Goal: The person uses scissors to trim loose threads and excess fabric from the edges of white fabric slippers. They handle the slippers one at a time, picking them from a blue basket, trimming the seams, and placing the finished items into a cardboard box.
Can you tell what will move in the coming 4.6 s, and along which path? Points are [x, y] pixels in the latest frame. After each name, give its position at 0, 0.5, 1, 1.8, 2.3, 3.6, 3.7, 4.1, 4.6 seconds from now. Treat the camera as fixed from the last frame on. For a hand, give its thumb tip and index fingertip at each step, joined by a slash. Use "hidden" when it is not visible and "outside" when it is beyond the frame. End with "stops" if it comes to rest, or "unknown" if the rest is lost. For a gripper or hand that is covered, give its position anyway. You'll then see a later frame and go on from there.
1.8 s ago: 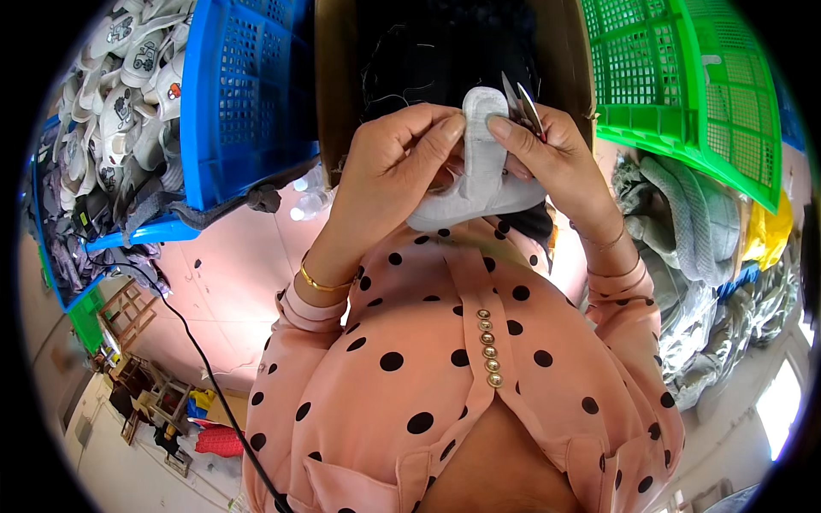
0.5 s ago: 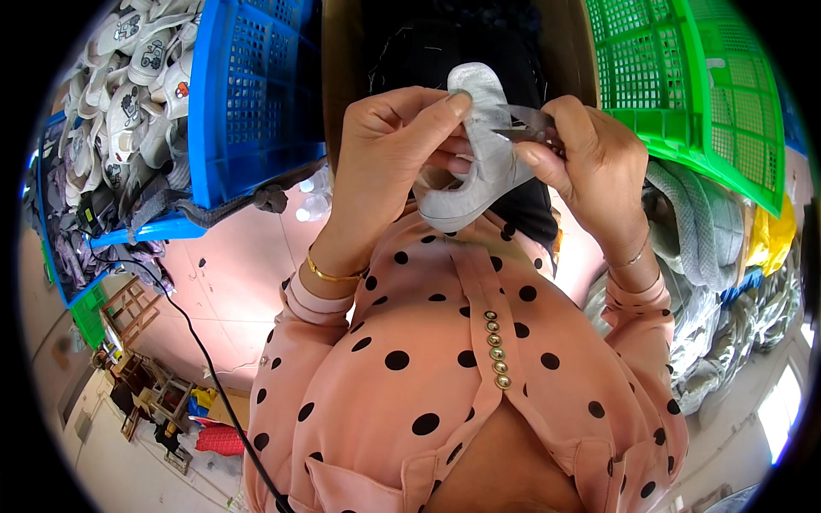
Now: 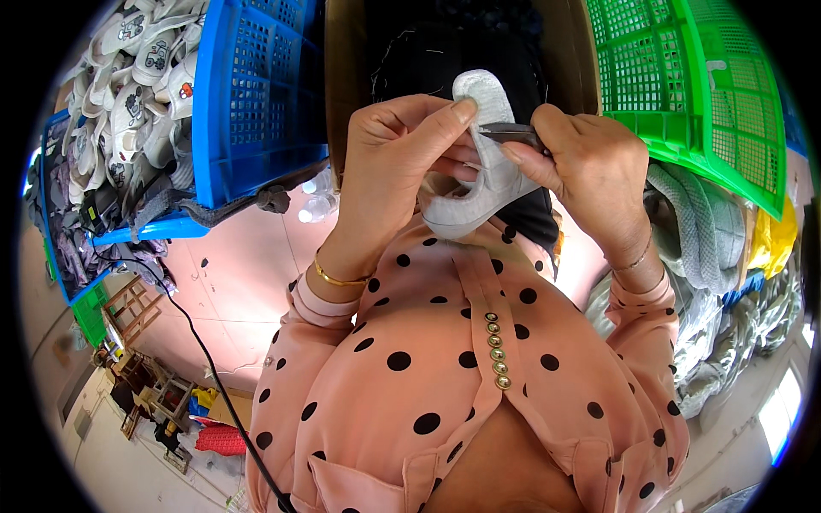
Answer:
small white slipper with strap: [490, 177] [494, 177] [501, 153] [496, 166] [507, 153] [473, 195] [473, 197] [470, 203] [474, 205]
metal thread snips: [516, 133] [536, 104] [550, 135] [553, 113] [563, 96] [484, 169] [483, 170] [505, 160] [496, 151]
left hand: [468, 104]/[479, 116] [466, 108]/[479, 121] [474, 130]/[483, 127] [444, 100]/[444, 97] [494, 156]/[496, 145] [453, 153]/[447, 157] [458, 156]/[449, 158] [443, 160]/[445, 159] [459, 166]/[456, 157]
right hand: [504, 152]/[559, 151] [527, 125]/[544, 140] [504, 124]/[519, 139] [512, 118]/[516, 146] [527, 102]/[518, 131] [481, 178]/[511, 171] [479, 181]/[511, 176] [481, 158]/[490, 174] [478, 161]/[483, 186]

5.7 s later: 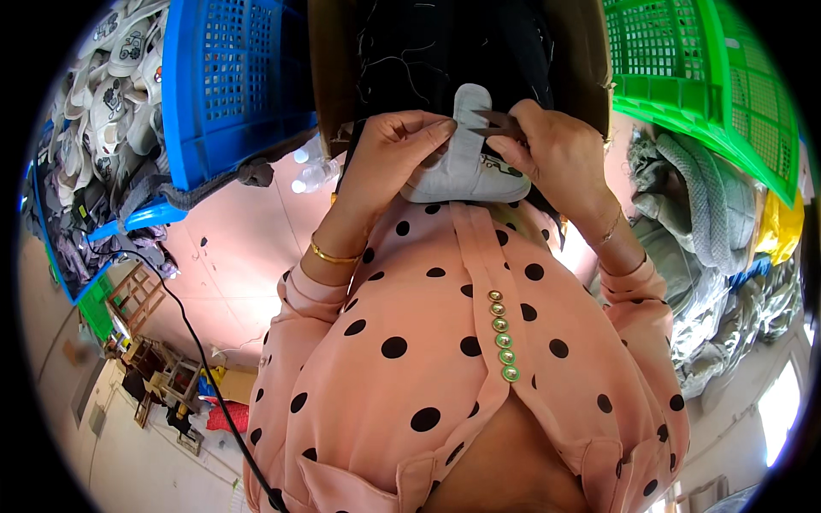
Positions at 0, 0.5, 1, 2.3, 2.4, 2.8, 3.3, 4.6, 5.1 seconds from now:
small white slipper with strap: [466, 167] [465, 171] [466, 172] [468, 153] [476, 152] [471, 92] outside [467, 69] [481, 118]
metal thread snips: [500, 126] [488, 131] [488, 130] [517, 74] [520, 70] [606, 27] [628, 10] hidden [535, 122]
left hand: [450, 127]/[457, 124] [449, 133]/[455, 130] [451, 135]/[459, 128] [439, 126]/[430, 106] [459, 147]/[451, 125] [451, 93]/[451, 75] [460, 84]/[473, 70] [471, 138]/[482, 128] [476, 176]/[481, 171]
right hand: [484, 143]/[522, 133] [482, 147]/[525, 141] [481, 143]/[519, 141] [499, 84]/[498, 110] [500, 80]/[498, 105] [579, 34]/[600, 37] [594, 6]/[570, 11] [496, 137]/[480, 159] [512, 128]/[518, 130]

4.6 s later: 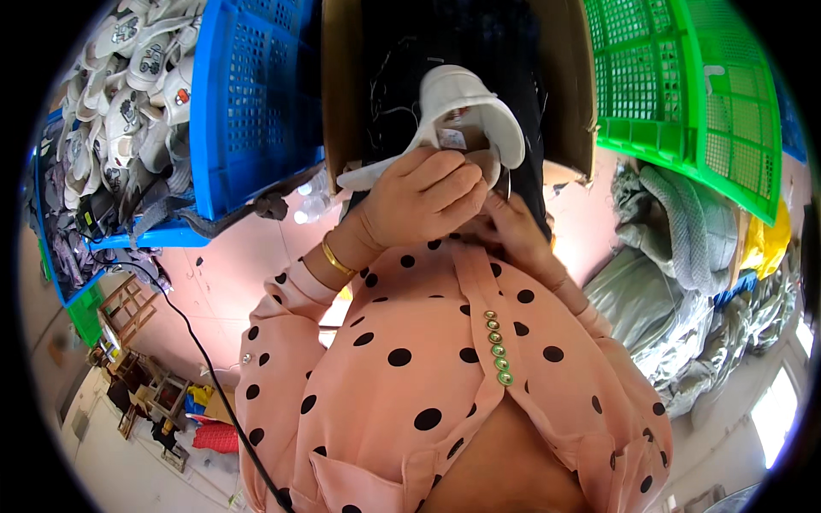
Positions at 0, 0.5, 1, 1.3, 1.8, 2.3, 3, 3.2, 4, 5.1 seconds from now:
small white slipper with strap: [467, 126] [476, 167] [464, 166] [467, 169] [470, 169] [466, 170] [478, 180] [496, 180] [494, 187] [499, 209]
metal thread snips: hidden [523, 169] [522, 165] [524, 163] [522, 171] [523, 166] [527, 181] [545, 162] [543, 109] [548, 136]
left hand: [468, 190]/[478, 183] [470, 220]/[475, 215] [453, 221]/[466, 210] [460, 224]/[471, 215] [469, 225]/[480, 216] [464, 227]/[473, 218] [470, 180]/[493, 159] [487, 156]/[502, 138] [477, 115]/[483, 111] [467, 128]/[490, 132]
right hand: [489, 186]/[474, 205] [503, 175]/[508, 176] [499, 170]/[503, 175] [502, 172]/[504, 178] [500, 177]/[507, 180] [499, 177]/[500, 181] [495, 186]/[503, 186] [509, 159]/[513, 158] [508, 125]/[538, 96] [522, 158]/[569, 149]

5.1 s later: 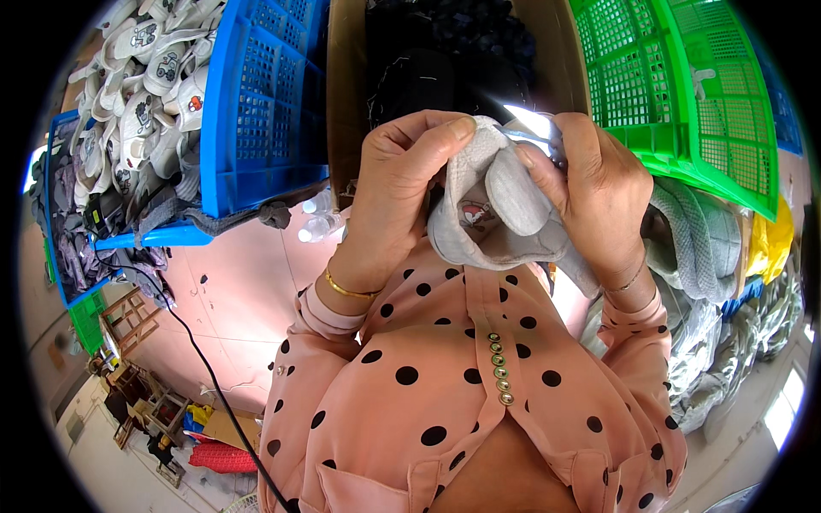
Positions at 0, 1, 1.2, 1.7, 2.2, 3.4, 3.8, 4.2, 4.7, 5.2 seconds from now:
small white slipper with strap: [495, 200] [509, 201] [509, 203] [511, 205] [514, 209] [486, 132] [483, 137] [501, 199] [480, 218] [472, 211]
metal thread snips: [539, 130] [539, 132] [534, 140] [537, 141] [523, 144] [558, 113] [550, 153] [533, 171] [521, 175] [516, 163]
left hand: [461, 123]/[483, 127] [464, 127]/[488, 129] [465, 129]/[489, 132] [470, 131]/[491, 133] [485, 145]/[496, 139] [449, 108]/[460, 72] [499, 203]/[486, 144] [484, 242]/[481, 226] [476, 199]/[475, 186] [485, 182]/[483, 172]
right hand: [516, 153]/[560, 141] [530, 155]/[574, 142] [528, 161]/[571, 146] [530, 162]/[568, 149] [516, 142]/[528, 120] [522, 103]/[532, 115] [515, 147]/[512, 153] [509, 179]/[524, 165] [514, 190]/[524, 186] [511, 179]/[520, 180]

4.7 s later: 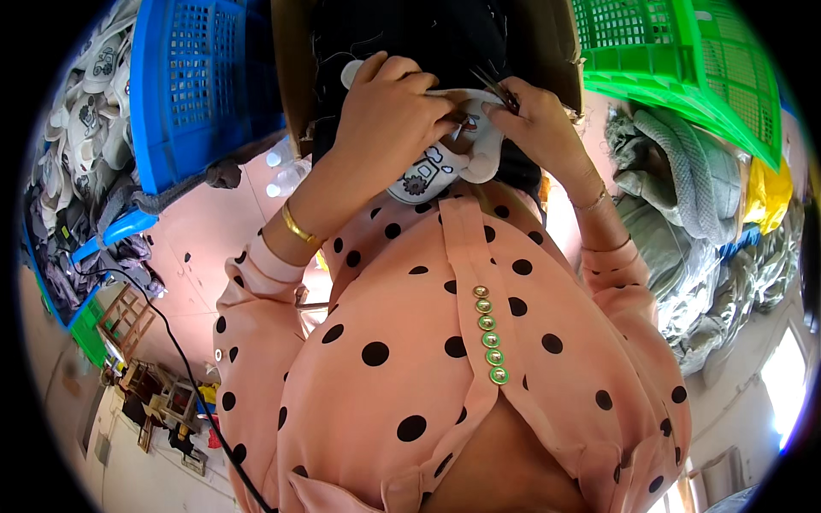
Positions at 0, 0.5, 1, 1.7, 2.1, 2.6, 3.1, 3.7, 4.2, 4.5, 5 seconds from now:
small white slipper with strap: [454, 144] [445, 138] [437, 141] [447, 150] [446, 153] [441, 146] [451, 152] [450, 148] [457, 144] [461, 145] [456, 151]
metal thread snips: [499, 92] [492, 80] [489, 84] [484, 87] [482, 86] [490, 86] [490, 85] [500, 94] [489, 87] [491, 86] [506, 89]
left hand: [446, 122]/[444, 108] [457, 104]/[454, 93] [426, 121]/[429, 117] [454, 131]/[457, 110] [454, 126]/[456, 110] [410, 126]/[398, 120] [459, 117]/[457, 105] [462, 105]/[460, 100] [465, 103]/[467, 96] [466, 101]/[471, 91] [448, 102]/[447, 98]
right hand: [491, 110]/[504, 105] [488, 98]/[498, 100] [479, 98]/[492, 99] [483, 104]/[492, 97] [477, 101]/[491, 96] [474, 102]/[490, 96] [481, 98]/[497, 93] [519, 109]/[535, 93] [543, 101]/[539, 101] [542, 106]/[538, 109] [491, 116]/[519, 89]

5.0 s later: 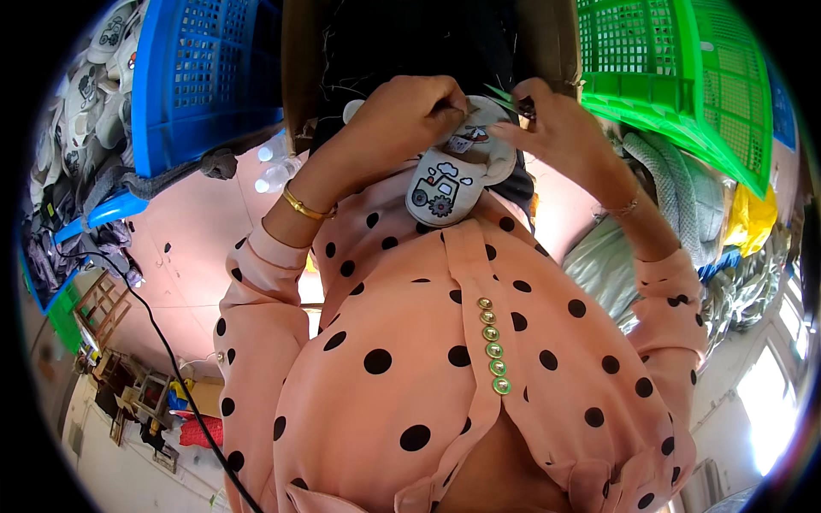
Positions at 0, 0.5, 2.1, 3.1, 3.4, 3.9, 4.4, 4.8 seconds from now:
small white slipper with strap: [458, 162] [458, 160] [431, 41] [508, 19] [720, 26] outside outside outside
metal thread snips: [513, 106] [496, 105] [521, 96] [606, 60] [739, 93] [671, 22] [664, 15] outside
left hand: [456, 113]/[455, 109] [445, 117]/[462, 105] [461, 84]/[456, 62] outside/[269, 8] [115, 74]/[98, 85] outside outside outside
right hand: [496, 132]/[525, 107] [502, 124]/[504, 106] [482, 101]/[500, 55] [569, 51]/[562, 56] [715, 74]/[711, 78] outside outside outside

